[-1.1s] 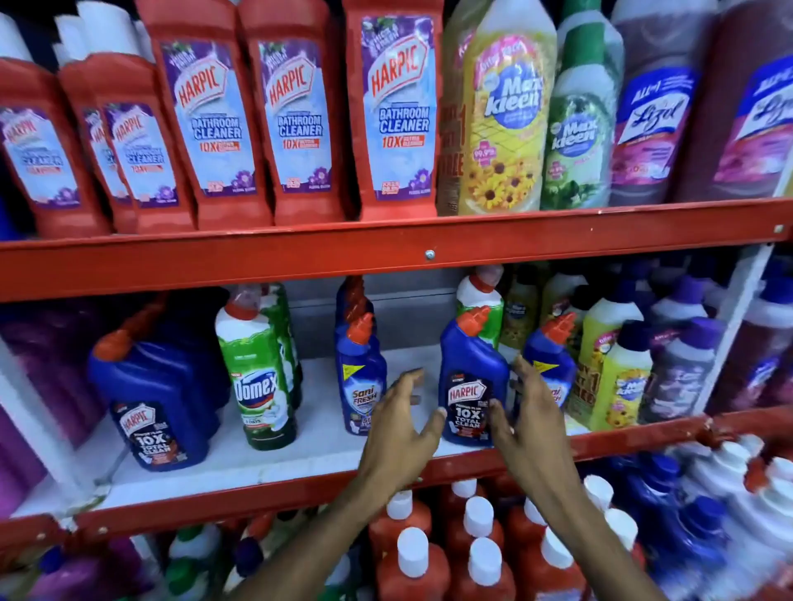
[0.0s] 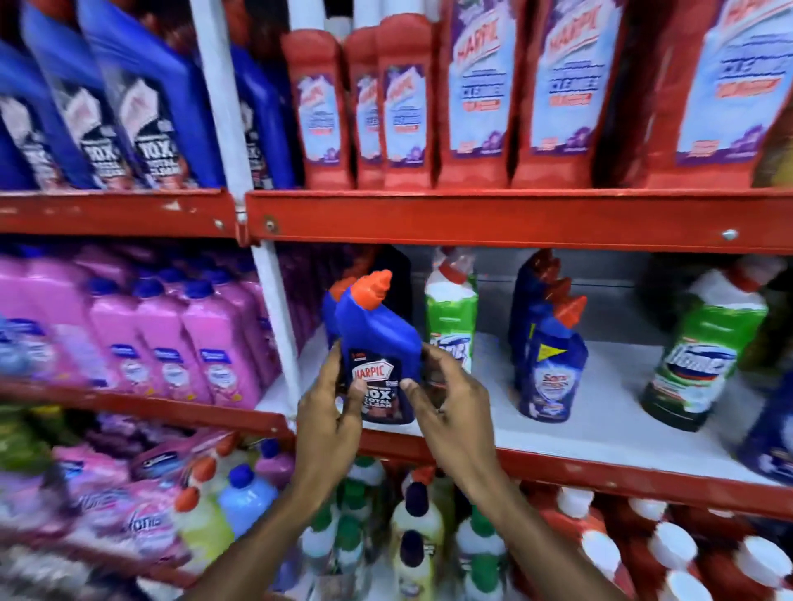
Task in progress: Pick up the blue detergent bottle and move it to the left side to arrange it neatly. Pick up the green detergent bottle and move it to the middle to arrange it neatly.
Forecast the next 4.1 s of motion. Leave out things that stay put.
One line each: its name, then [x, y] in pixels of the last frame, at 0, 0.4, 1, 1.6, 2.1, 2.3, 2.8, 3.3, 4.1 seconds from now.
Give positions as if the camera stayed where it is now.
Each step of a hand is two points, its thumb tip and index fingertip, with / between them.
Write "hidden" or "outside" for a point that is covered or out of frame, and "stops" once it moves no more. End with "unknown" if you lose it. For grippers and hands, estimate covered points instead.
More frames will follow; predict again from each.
blue Harpic bottle with orange cap: [378, 353] [343, 362] stops
green Domex bottle: [700, 353] [700, 353] [700, 353] [700, 353] [706, 340] [706, 358] [533, 338] [446, 353] [447, 356]
left hand: [360, 377]/[342, 332] [324, 389]/[318, 336] [424, 391]/[406, 330] [677, 402]/[668, 344] [669, 371]/[660, 341] [673, 383]/[666, 353] [508, 374]/[503, 338] [431, 379]/[423, 353] [600, 427]/[612, 366]
right hand: [407, 382]/[415, 345] [366, 386]/[372, 361] [472, 394]/[497, 326] [696, 411]/[739, 364] [701, 395]/[720, 364] [715, 403]/[730, 375] [550, 392]/[569, 354] [463, 390]/[470, 361] [664, 437]/[697, 377]

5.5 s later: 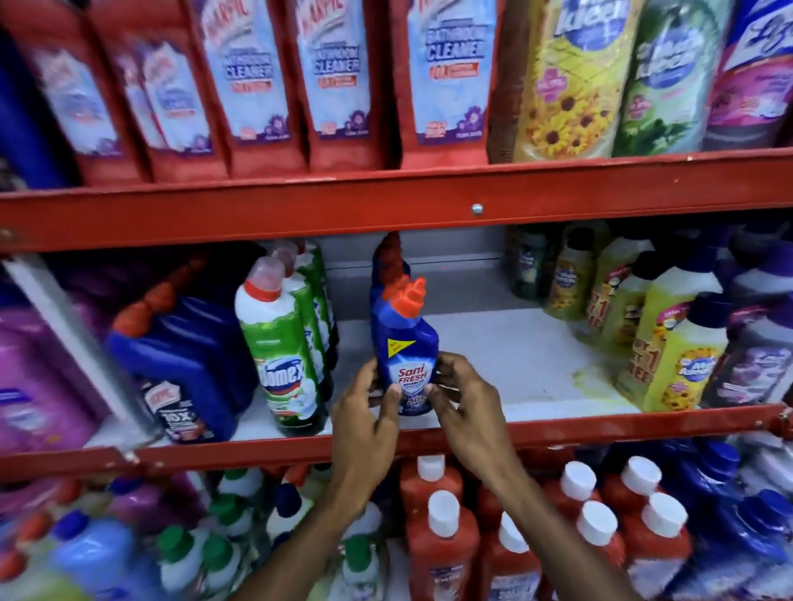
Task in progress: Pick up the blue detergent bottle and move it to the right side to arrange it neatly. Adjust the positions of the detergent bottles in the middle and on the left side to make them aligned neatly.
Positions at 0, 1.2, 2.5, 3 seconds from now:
blue Sani Fresh bottle with orange cap: [408, 353] [402, 369] [381, 375] [381, 375]
left hand: [394, 383]/[386, 353] [375, 362]/[400, 354] [249, 371]/[289, 360] [197, 411]/[212, 382]
right hand: [433, 387]/[427, 357] [431, 356]/[400, 362] [306, 365]/[289, 368] [306, 404]/[297, 385]

